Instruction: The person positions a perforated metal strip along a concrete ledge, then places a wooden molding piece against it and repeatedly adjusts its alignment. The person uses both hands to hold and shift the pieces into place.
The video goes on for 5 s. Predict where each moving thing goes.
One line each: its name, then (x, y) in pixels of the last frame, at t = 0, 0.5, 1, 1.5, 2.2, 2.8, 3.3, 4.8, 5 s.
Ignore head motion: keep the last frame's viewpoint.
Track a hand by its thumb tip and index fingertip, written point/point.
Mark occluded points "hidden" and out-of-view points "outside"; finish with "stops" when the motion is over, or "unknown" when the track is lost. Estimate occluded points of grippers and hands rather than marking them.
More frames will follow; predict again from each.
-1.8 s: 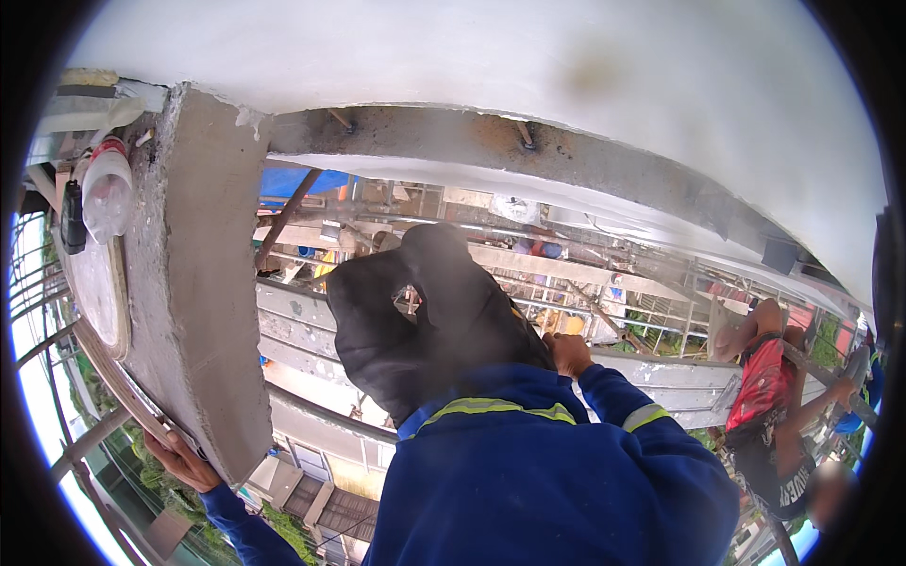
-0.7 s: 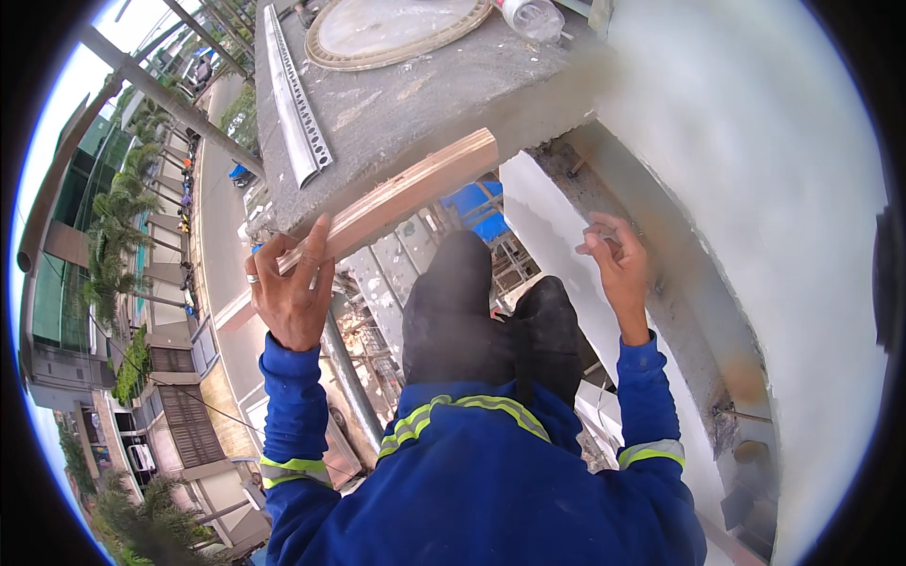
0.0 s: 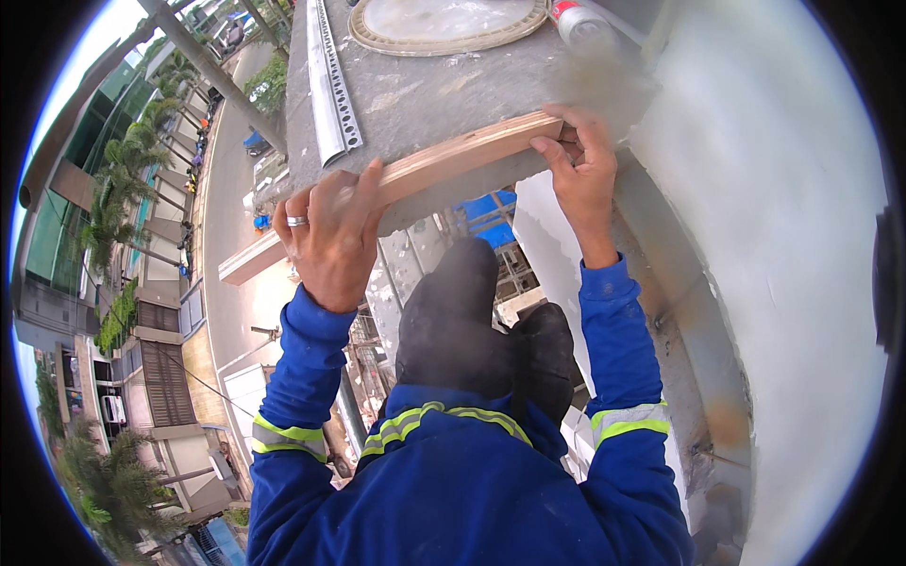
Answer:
plywood strip: (389, 183) (390, 183) (387, 186) (390, 185) (410, 169) (412, 169) (412, 170) (401, 174) (403, 172)
left hand: (377, 208)/(381, 164) (411, 195)/(440, 148) (411, 193)/(440, 147) (405, 193)/(440, 150) (400, 187)/(435, 149) (401, 185)/(437, 148) (402, 184)/(436, 149) (409, 192)/(443, 152) (403, 196)/(441, 151)
right hand: (534, 139)/(548, 108) (548, 133)/(560, 107) (551, 131)/(564, 104) (549, 133)/(560, 106) (540, 136)/(561, 104) (541, 134)/(564, 107) (542, 133)/(565, 107) (551, 130)/(571, 107) (550, 130)/(568, 108)

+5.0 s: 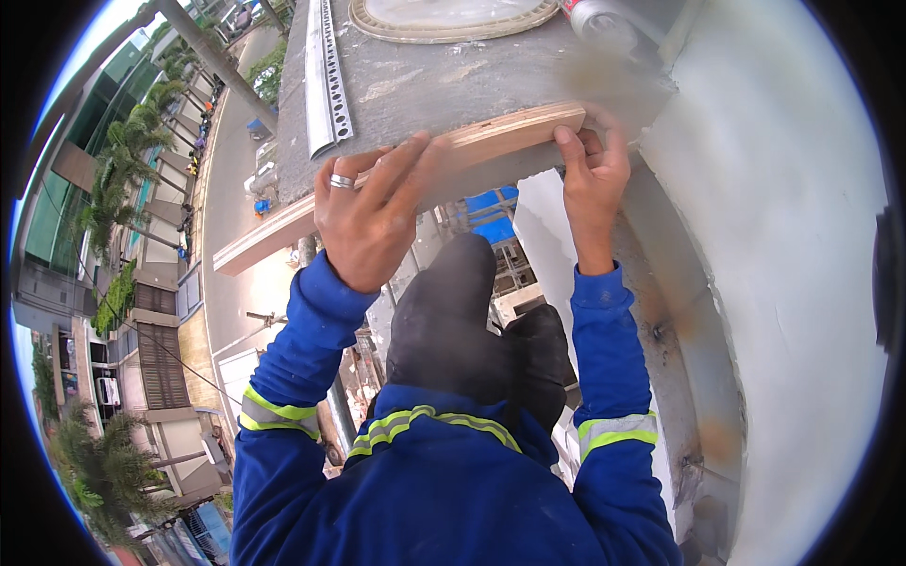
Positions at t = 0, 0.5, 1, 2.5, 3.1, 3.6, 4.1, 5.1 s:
plywood strip: (398, 166) (399, 164) (403, 163) (387, 181) (398, 173) (389, 177) (385, 185) (383, 190)
perforated metal strip: (323, 64) (323, 64) (323, 64) (334, 67) (299, 77) (296, 87) (280, 67) (275, 96)
left hand: (397, 191)/(438, 145) (399, 182)/(436, 144) (402, 180)/(434, 143) (354, 49)/(310, 51) (310, 54)/(291, 66) (309, 52)/(287, 70) (296, 42)/(276, 59) (295, 83)/(282, 105)
right hand: (557, 128)/(578, 105) (554, 127)/(574, 104) (554, 136)/(581, 118) (451, 158)/(478, 169) (447, 155)/(478, 168) (450, 156)/(484, 166) (456, 157)/(488, 174) (464, 159)/(495, 173)

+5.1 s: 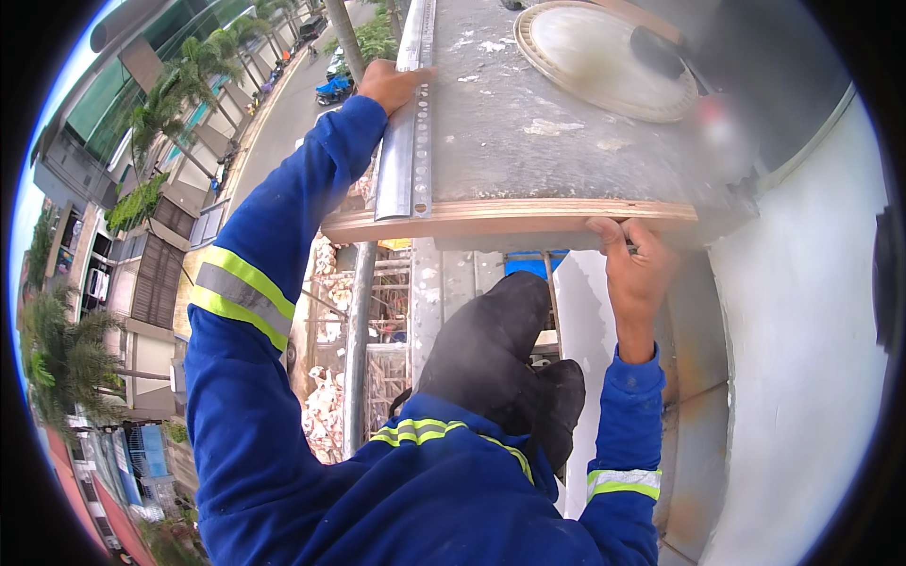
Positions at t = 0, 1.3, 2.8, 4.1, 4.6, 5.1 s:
perforated metal strip: (413, 78) (425, 84) (425, 74) (425, 78) (428, 81) (431, 86)
left hand: (438, 75)/(411, 89) (446, 68)/(420, 82) (440, 69)/(432, 67) (444, 60)/(436, 79) (442, 61)/(438, 70) (433, 67)/(443, 61)

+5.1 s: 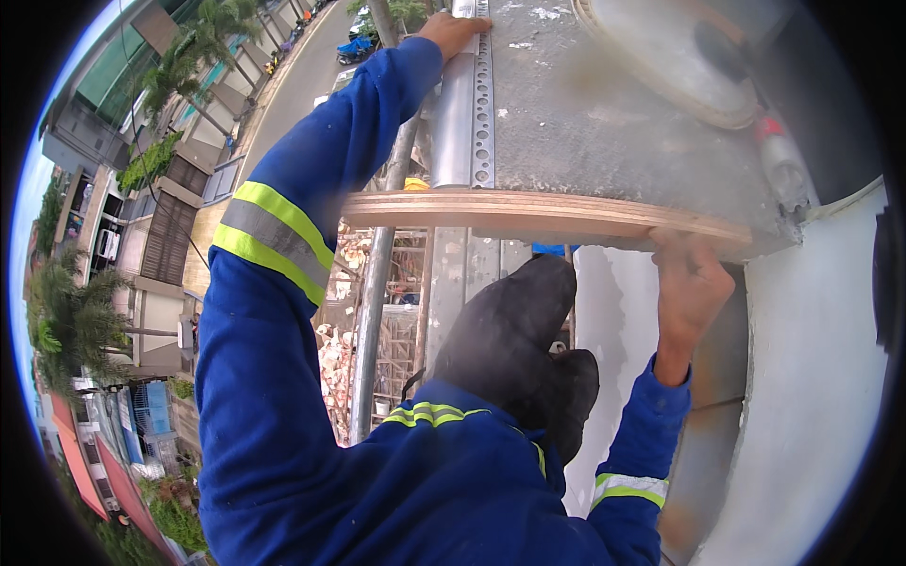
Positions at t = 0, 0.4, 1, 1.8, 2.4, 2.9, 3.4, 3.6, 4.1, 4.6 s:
left hand: (474, 30)/(485, 23) (477, 21)/(490, 16) (476, 24)/(488, 22) (477, 20)/(486, 24) (465, 28)/(471, 32) (441, 33)/(462, 22) (454, 33)/(454, 26) (470, 23)/(463, 31) (474, 27)/(471, 37) (469, 27)/(470, 33)
right hand: (654, 227)/(661, 242) (656, 224)/(662, 236) (660, 228)/(664, 193) (612, 233)/(647, 197) (600, 230)/(639, 199) (607, 222)/(613, 192) (611, 223)/(613, 192) (614, 222)/(614, 193) stops

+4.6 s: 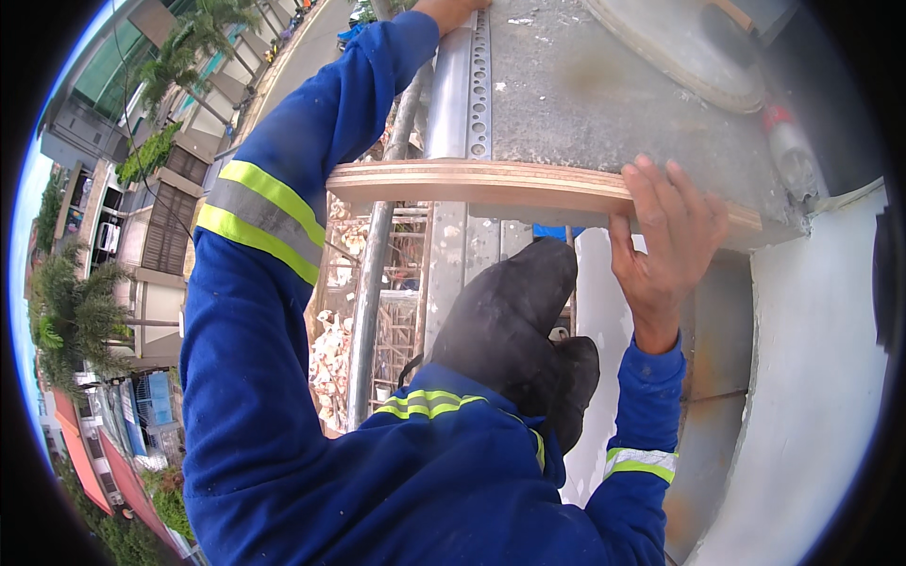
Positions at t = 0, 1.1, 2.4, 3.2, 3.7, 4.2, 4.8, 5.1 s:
plywood strip: (545, 184) (577, 189) (551, 186) (550, 185) (555, 184) (552, 185) (552, 191) (552, 195)
perforated metal strip: (466, 38) (443, 28) (461, 32) (463, 33) (459, 30) (467, 26) (477, 29) (481, 29)
left hand: (469, 8)/(470, 14) (463, 1)/(460, 10) (448, 7)/(475, 1) (456, 5)/(473, 1) (451, 7)/outside (493, 4)/(466, 18) stops

